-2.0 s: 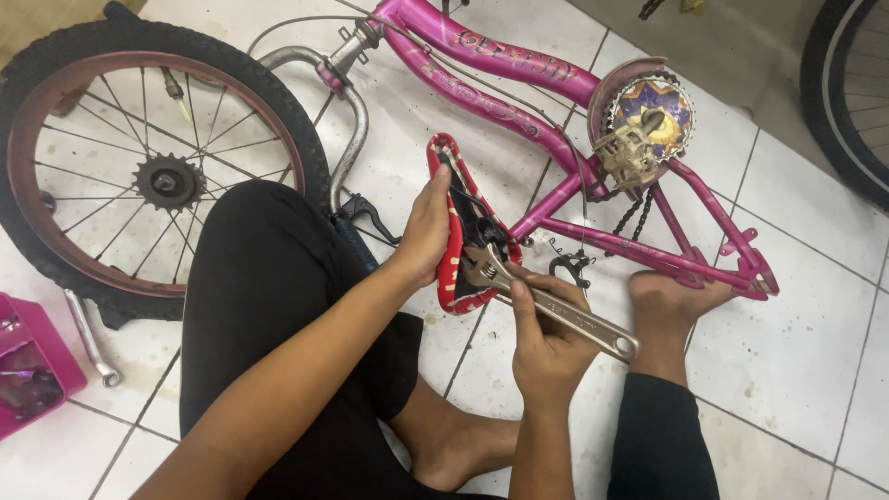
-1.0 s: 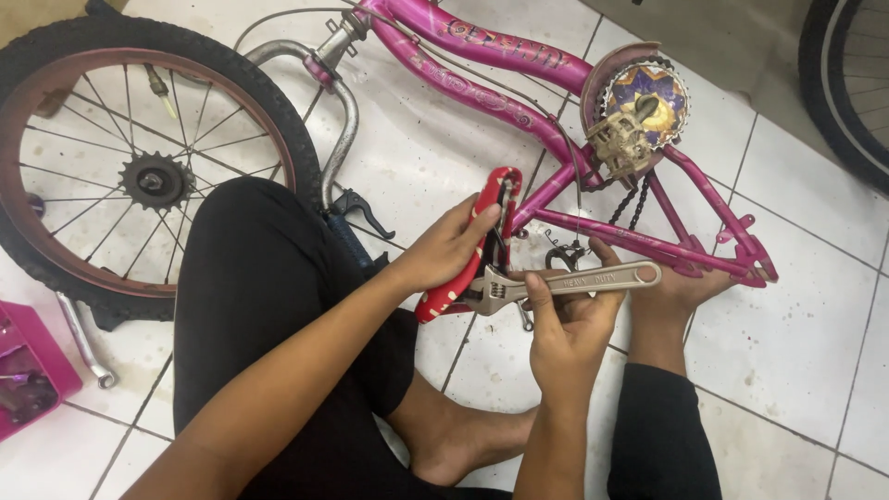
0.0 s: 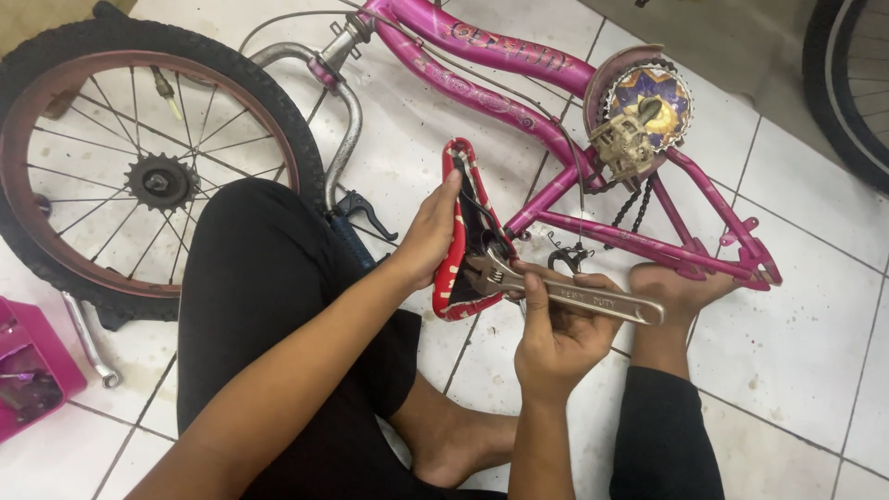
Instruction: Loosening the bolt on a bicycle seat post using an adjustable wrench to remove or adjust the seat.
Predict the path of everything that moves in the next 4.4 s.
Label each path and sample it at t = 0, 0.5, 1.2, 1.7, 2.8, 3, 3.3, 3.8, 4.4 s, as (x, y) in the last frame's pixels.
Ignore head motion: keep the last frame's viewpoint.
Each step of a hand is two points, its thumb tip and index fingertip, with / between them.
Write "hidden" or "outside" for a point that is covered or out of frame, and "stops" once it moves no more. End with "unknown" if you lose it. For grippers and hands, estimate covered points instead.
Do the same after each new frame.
red patterned bicycle seat: (469, 237) (477, 250) (470, 233) (471, 233) (531, 233) stops
silver adjustable wrench: (564, 292) (563, 286) (535, 302) (495, 298) (500, 332) stops
left hand: (453, 170)/(472, 192) (494, 198)/(505, 213) (461, 170)/(480, 192) (458, 166)/(478, 187) (501, 263)/(519, 223) (498, 252)/(518, 236) (492, 239)/(508, 228) (496, 237)/(509, 229) (497, 247)/(510, 243)
right hand: (537, 277)/(580, 282) (533, 276)/(575, 267) (522, 294)/(527, 287) (504, 289)/(504, 283) (555, 250)/(529, 252) (557, 249)/(536, 249) (555, 249)/(534, 247) (558, 251)/(534, 251) (559, 255)/(538, 255)

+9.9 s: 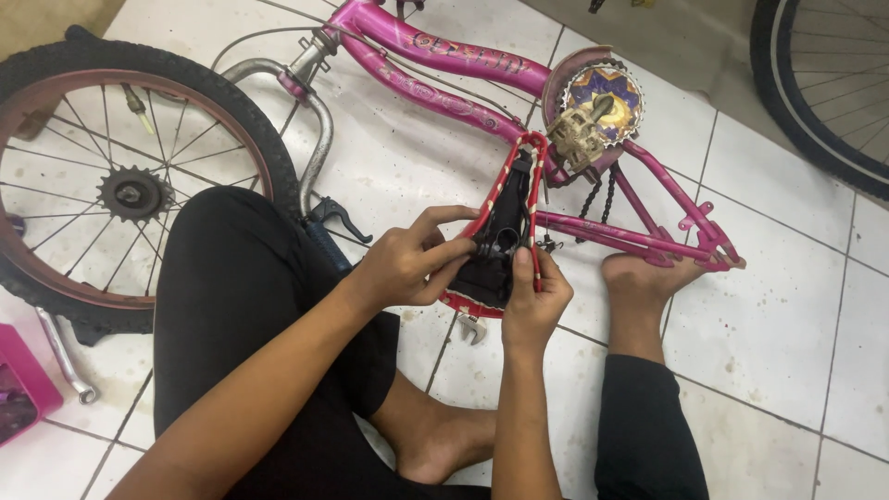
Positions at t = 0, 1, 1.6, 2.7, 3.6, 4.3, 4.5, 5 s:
left hand: (462, 249)/(472, 244) (459, 245)/(473, 242) (460, 245)/(474, 239) (458, 240)/(475, 236) (461, 240)/(486, 225) stops
right hand: (521, 250)/(509, 250) (519, 252)/(507, 247) (503, 258)/(512, 242) (508, 251)/(508, 248) (502, 243)/(500, 253) stops

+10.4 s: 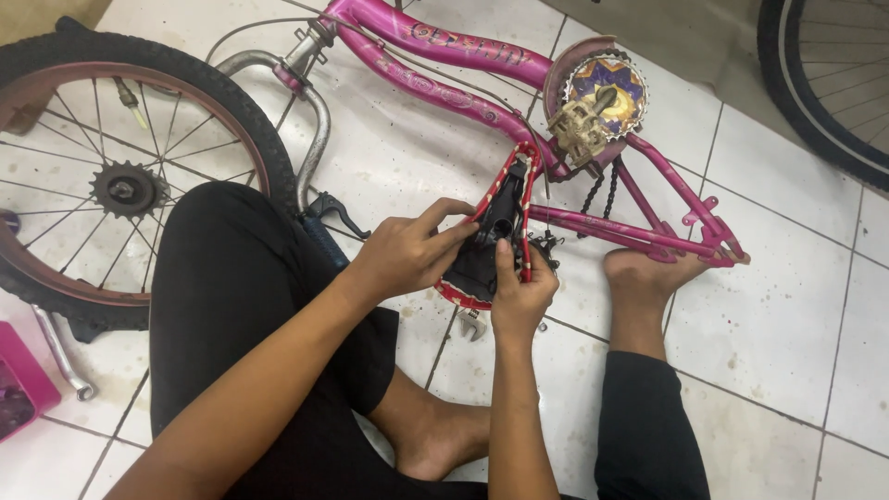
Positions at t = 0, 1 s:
left hand: (455, 235)/(472, 228) (448, 211)/(443, 207)
right hand: (499, 238)/(500, 248) (519, 242)/(516, 250)

